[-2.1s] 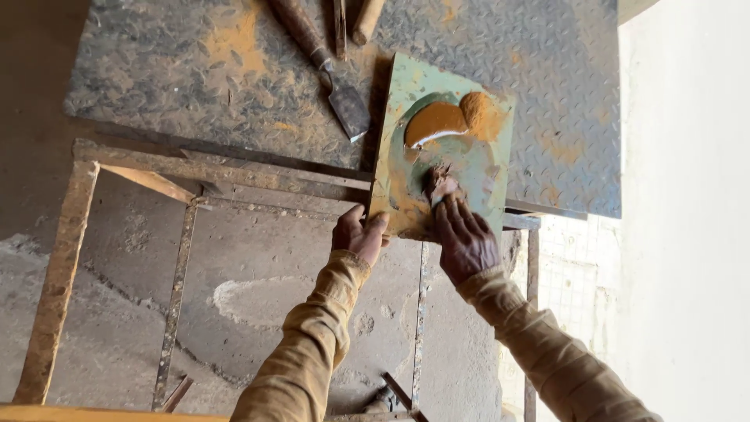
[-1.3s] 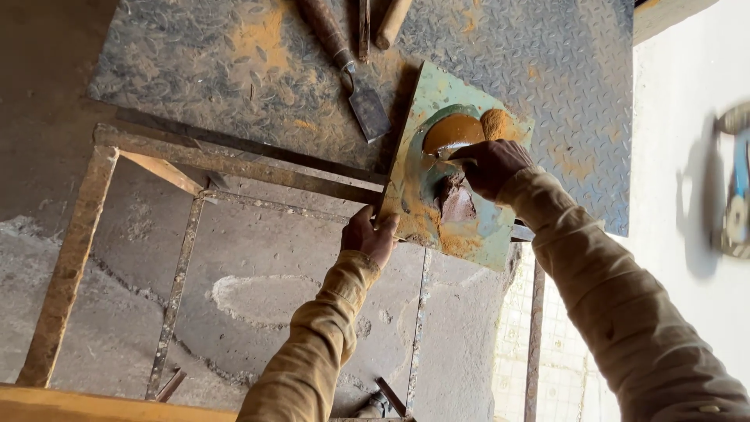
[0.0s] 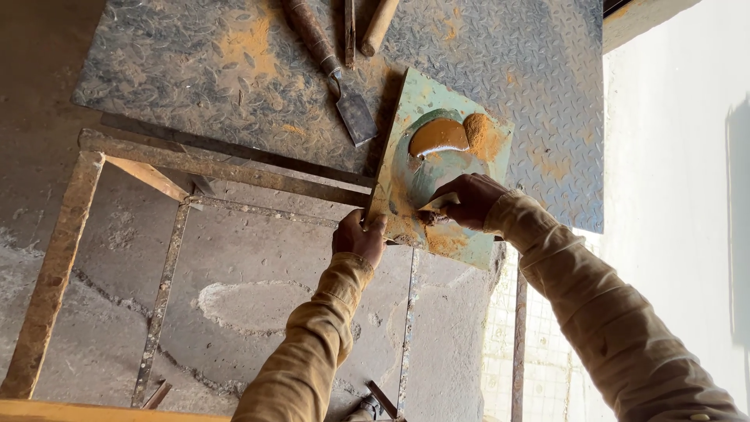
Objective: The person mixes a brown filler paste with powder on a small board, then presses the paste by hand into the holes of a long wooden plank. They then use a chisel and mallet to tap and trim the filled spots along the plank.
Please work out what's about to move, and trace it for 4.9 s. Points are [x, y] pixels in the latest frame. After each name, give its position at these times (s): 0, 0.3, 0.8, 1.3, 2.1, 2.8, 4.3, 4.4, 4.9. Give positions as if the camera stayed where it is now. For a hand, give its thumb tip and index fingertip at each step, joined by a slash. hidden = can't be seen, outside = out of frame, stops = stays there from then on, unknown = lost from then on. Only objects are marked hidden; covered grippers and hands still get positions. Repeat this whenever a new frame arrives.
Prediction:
flat metal scraper blade: [438, 205] [457, 199] [581, 281] outside outside outside outside outside outside
long wooden plank: [105, 413] [105, 413] [105, 413] [105, 413] outside outside outside outside outside
left hand: [383, 215]/[377, 225] [381, 211]/[365, 206] [363, 206]/[348, 195] [324, 420]/[315, 385] outside outside outside outside outside
right hand: [445, 209]/[429, 203] [465, 204]/[453, 197] [613, 297]/[587, 263] outside outside outside outside outside outside

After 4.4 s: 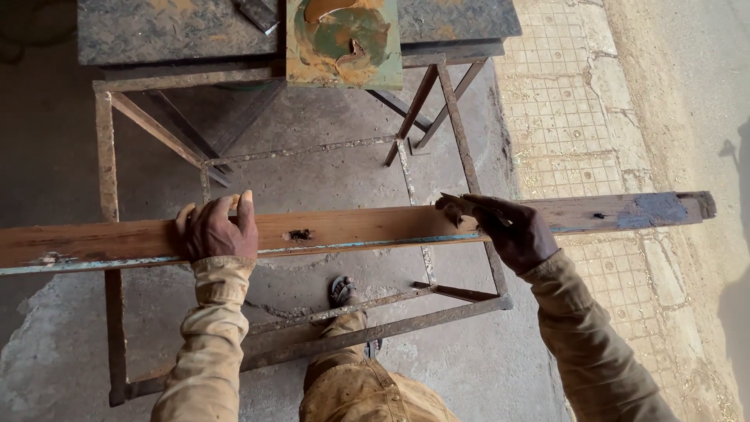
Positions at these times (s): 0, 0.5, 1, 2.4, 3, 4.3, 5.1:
flat metal scraper blade: [463, 204] [469, 220] [458, 228] [517, 190] [526, 219] [529, 186] [514, 194]
long wooden plank: [300, 232] [298, 232] [302, 231] [308, 233] [312, 233] [320, 243] [322, 252]
left hand: [250, 194]/[241, 204] [249, 197]/[241, 203] [251, 195]/[241, 202] [258, 208]/[247, 217] [260, 211]/[248, 215] [265, 221]/[248, 227] [272, 231]/[254, 229]
right hand: [478, 215]/[465, 199] [482, 240]/[472, 222] [447, 266]/[453, 233] [527, 208]/[512, 192] [535, 215]/[520, 211] [519, 187]/[513, 179] [509, 193]/[500, 188]

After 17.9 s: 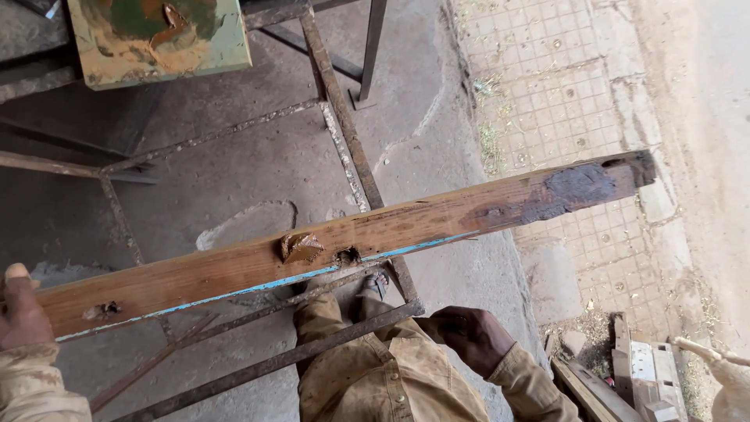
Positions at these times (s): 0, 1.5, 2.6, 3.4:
flat metal scraper blade: [431, 329] [483, 280] [548, 197] [431, 201]
long wooden plank: [199, 279] [197, 295] [122, 309] [93, 335]
left hand: [24, 283]/[37, 295] [52, 307]/[64, 311] [103, 264]/[104, 265] [97, 303]/[127, 292]
right hand: [445, 337]/[433, 326] [524, 272]/[500, 274] [586, 205]/[586, 203] [446, 226]/[441, 227]

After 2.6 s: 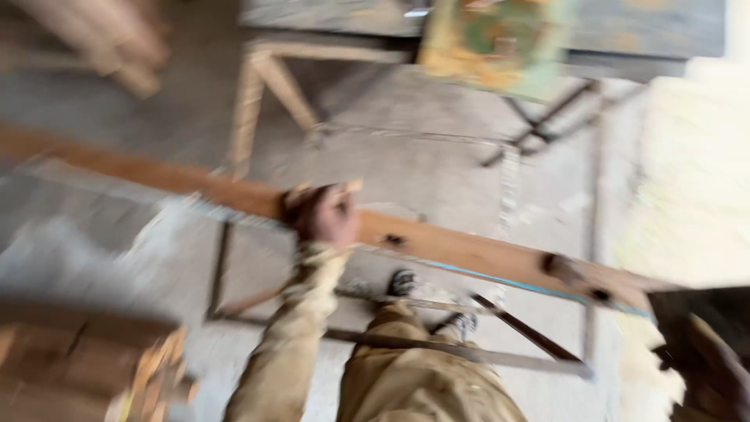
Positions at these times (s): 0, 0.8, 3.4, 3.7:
flat metal scraper blade: [697, 322] [688, 275] outside outside
long wooden plank: [381, 231] [451, 244] [437, 250] [437, 250]
wooden-handled chisel: [437, 7] [437, 7] outside outside
stained putty scraper: hidden hidden [320, 150] [303, 140]
left hand: [356, 190]/[350, 191] [398, 220]/[400, 222] [309, 171]/[307, 180] [294, 147]/[297, 160]
right hand: [742, 348]/[739, 346] [696, 301]/[687, 299] outside outside

